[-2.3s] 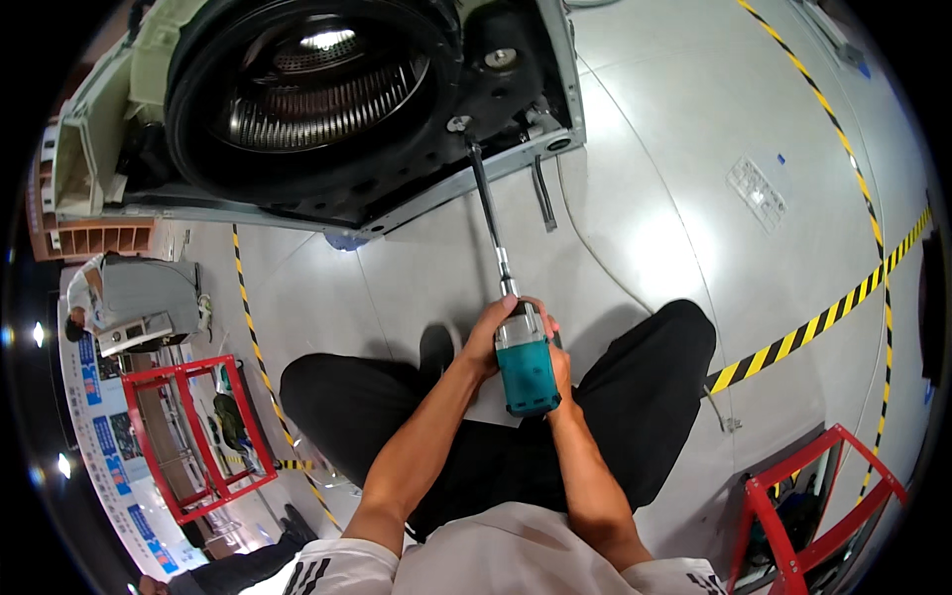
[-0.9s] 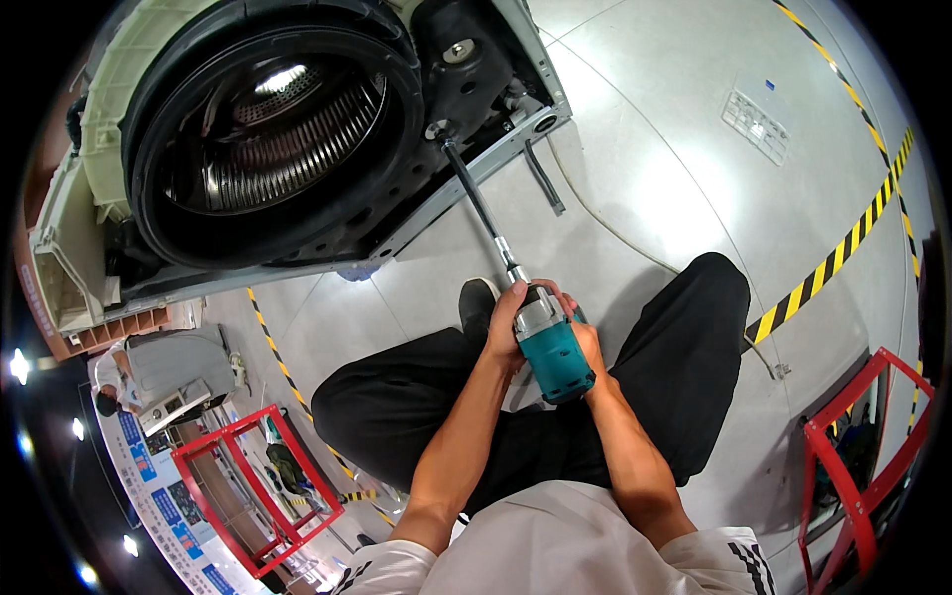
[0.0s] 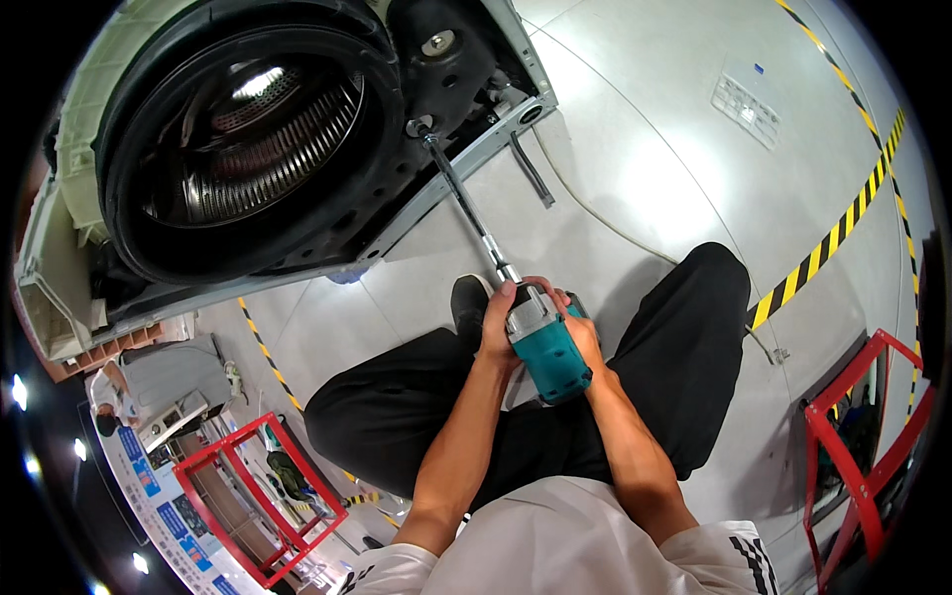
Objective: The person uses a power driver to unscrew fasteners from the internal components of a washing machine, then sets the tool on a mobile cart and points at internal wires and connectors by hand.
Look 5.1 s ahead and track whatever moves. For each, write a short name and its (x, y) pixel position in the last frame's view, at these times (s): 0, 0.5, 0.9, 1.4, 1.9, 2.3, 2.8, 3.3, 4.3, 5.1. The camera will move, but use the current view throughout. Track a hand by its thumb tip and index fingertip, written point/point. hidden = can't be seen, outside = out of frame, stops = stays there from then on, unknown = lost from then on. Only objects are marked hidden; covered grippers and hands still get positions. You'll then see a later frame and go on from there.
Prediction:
right hand: (542, 333)/(544, 293) (551, 317)/(546, 315) (549, 315)/(543, 311) (550, 315)/(541, 306) (549, 318)/(542, 309) (549, 320)/(545, 306) (553, 314)/(544, 303) (553, 315)/(547, 300) (554, 317)/(546, 293) (549, 323)/(544, 297)

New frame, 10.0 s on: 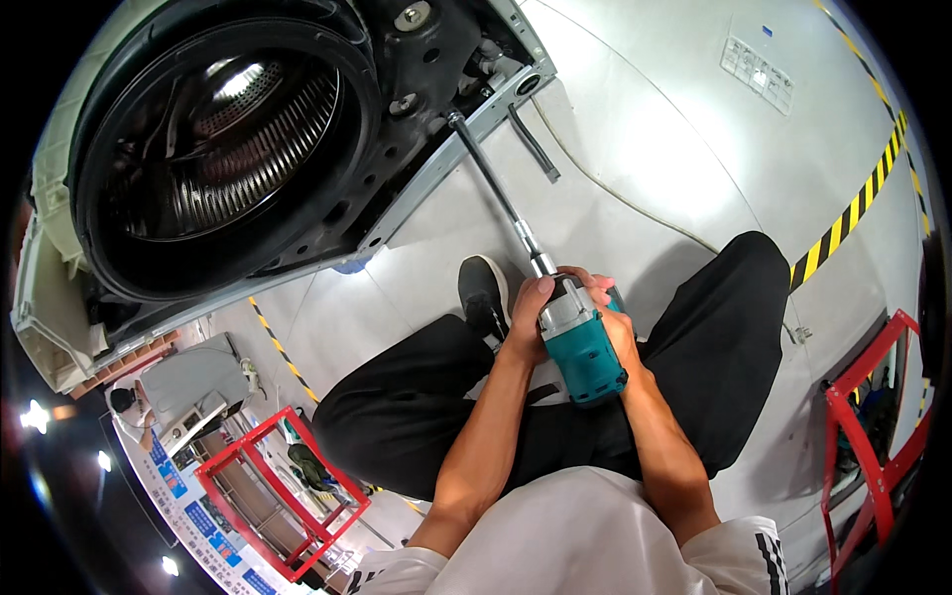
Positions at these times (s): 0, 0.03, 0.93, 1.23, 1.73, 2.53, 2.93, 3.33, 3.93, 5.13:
teal power driver with long socket extension: (577, 344) (577, 345) (586, 307) (672, 322) (759, 349) hidden hidden hidden hidden hidden
left hand: (545, 280)/(589, 285) (547, 278)/(592, 284) (575, 285)/(543, 246) (679, 277)/(648, 242) (728, 150)/(723, 165) (369, 329)/(375, 348) unknown
right hand: (578, 328)/(572, 311) (578, 329)/(573, 312) (574, 328)/(581, 305) (624, 301)/(628, 287) (696, 358)/(717, 322) unknown

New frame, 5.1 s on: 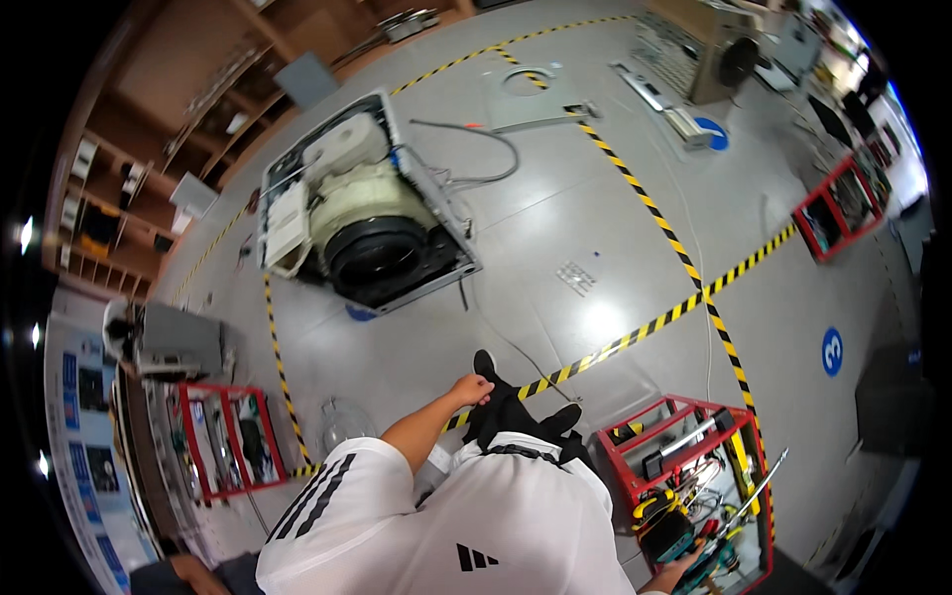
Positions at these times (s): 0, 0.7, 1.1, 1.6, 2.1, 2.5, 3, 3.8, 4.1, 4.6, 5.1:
teal power driver with long socket extension: (705, 555) (723, 525) hidden hidden hidden hidden hidden hidden hidden (681, 554) (681, 554)
left hand: (494, 384)/(490, 393) (456, 433)/(459, 440) (443, 419)/(447, 426) (419, 408)/(425, 413) (424, 414)/(431, 418) (456, 420)/(464, 424) (490, 443)/(501, 444) (497, 463)/(507, 461) (490, 452)/(499, 448) (535, 438)/(538, 436) (607, 405)/(613, 402)
right hand: (705, 542)/(691, 529) (715, 491)/(707, 494) (706, 417)/(709, 421) (643, 356)/(647, 355) (646, 370)/(648, 373) (629, 258)/(633, 263) (613, 263)/(617, 266) (572, 263)/(579, 263) (577, 247)/(581, 247) (445, 170)/(434, 158) (350, 178)/(341, 172)

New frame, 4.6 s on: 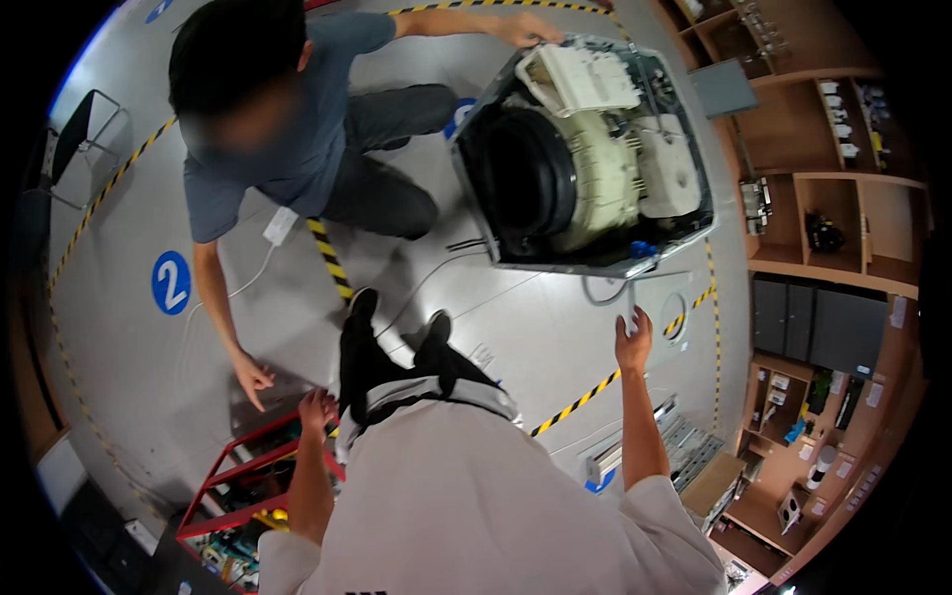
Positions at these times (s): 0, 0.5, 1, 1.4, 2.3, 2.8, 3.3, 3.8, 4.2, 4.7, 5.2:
metal T-handle socket wrench: (654, 113) (654, 113) (654, 113) (649, 99) (705, 185) (619, 216) (497, 199) stops
left hand: (322, 388)/(325, 392) (365, 454)/(368, 456) (375, 490)/(377, 493) (365, 473)/(371, 478) (365, 450)/(373, 454) (367, 445)/(373, 448) (367, 453)/(373, 455) (360, 437)/(364, 437) (361, 444)/(365, 447) stops
right hand: (621, 319)/(636, 308) (637, 184)/(647, 172) (638, 153)/(640, 140) (649, 140)/(643, 128) (724, 166)/(720, 158) (694, 231)/(688, 225) (643, 245)/(641, 234) (615, 280)/(626, 269) (617, 263)/(620, 270) stops

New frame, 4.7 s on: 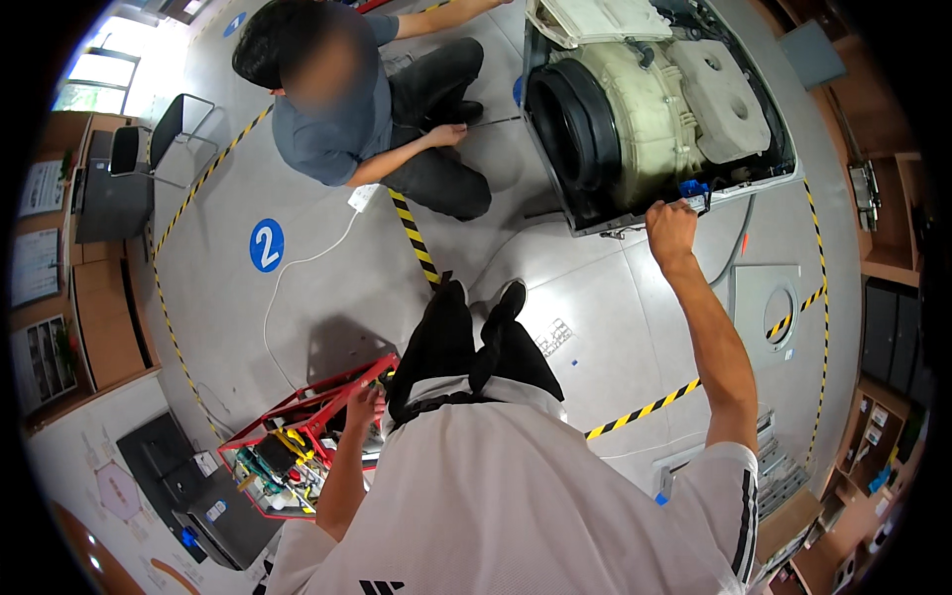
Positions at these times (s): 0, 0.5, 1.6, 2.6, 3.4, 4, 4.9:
right hand: (658, 212)/(664, 214) (663, 212)/(670, 209) (667, 229)/(671, 200) stops

